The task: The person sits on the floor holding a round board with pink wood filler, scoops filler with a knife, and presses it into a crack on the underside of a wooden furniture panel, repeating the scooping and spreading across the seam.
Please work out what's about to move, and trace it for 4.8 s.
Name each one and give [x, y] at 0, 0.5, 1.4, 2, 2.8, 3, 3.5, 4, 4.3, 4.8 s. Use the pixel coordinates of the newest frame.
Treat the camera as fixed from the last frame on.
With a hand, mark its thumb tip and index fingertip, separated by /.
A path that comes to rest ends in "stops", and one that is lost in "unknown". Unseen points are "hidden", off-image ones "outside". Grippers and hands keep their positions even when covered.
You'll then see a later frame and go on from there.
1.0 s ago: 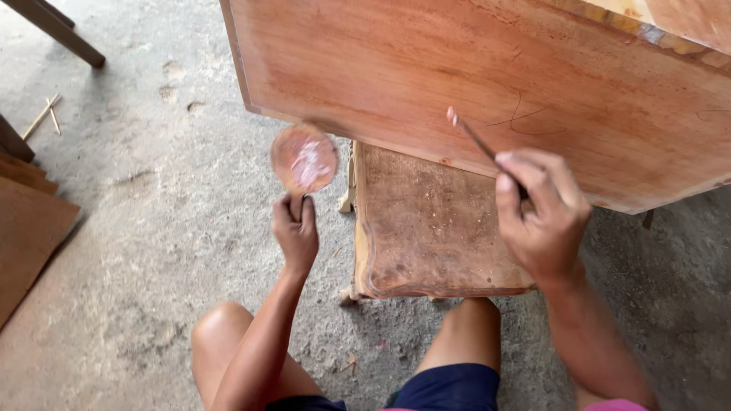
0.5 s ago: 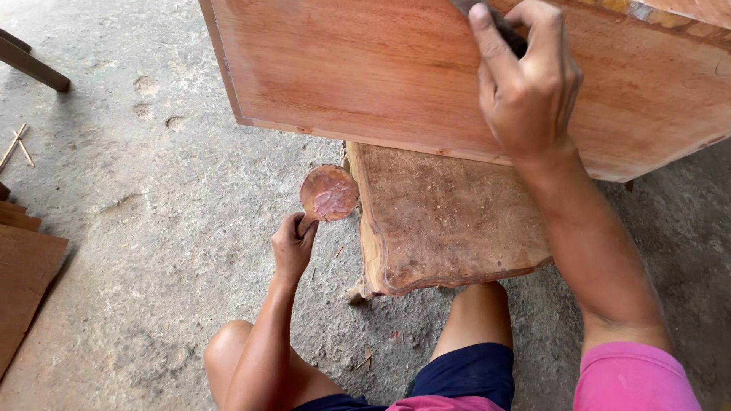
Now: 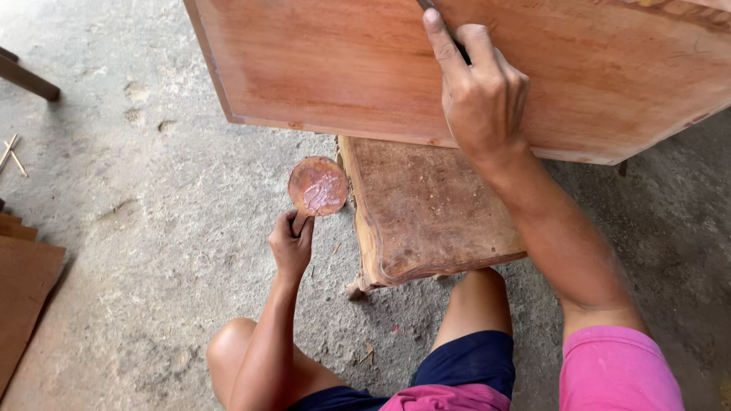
round wooden paddle board with pink filler: [318, 187] [315, 186] [320, 184] [315, 184] [315, 182] [320, 182] [315, 183] [306, 180] [300, 181] [286, 181]
metal knife with dark handle: [437, 19] [420, 15] [475, 24] [488, 11] [465, 9] [502, 21] [430, 1] [489, 60] [448, 46] [379, 36]
left hand: [317, 193]/[301, 190] [317, 192]/[301, 190] [321, 189]/[306, 188] [317, 189]/[302, 188] [318, 187]/[303, 182] [321, 186]/[306, 183] [317, 187]/[302, 184] [308, 182]/[295, 184] [303, 181]/[288, 183] [289, 178]/[274, 181]
right hand: [454, 47]/[432, 18] [437, 55]/[424, 14] [495, 42]/[485, 13] [504, 44]/[498, 19] [483, 45]/[470, 5] [505, 54]/[499, 19] [453, 40]/outside [495, 88]/[493, 62] [431, 72]/[448, 48] [371, 47]/[379, 19]

